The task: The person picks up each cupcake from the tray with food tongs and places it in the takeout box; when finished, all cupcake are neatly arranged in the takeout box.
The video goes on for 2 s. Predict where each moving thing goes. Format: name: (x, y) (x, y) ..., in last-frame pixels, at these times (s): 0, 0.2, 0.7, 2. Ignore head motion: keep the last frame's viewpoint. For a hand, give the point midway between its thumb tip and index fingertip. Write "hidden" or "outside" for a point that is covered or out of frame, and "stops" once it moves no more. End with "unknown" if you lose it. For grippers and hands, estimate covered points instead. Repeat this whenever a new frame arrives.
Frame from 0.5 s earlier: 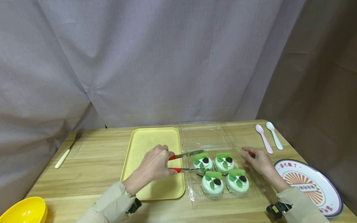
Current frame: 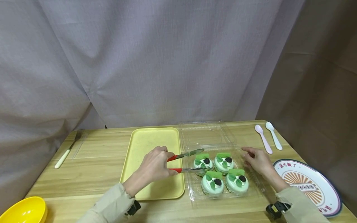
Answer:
red-handled metal food tongs: (180, 162) (179, 163) (180, 162) (115, 148)
left hand: (181, 165) (180, 165) (183, 165) (120, 152)

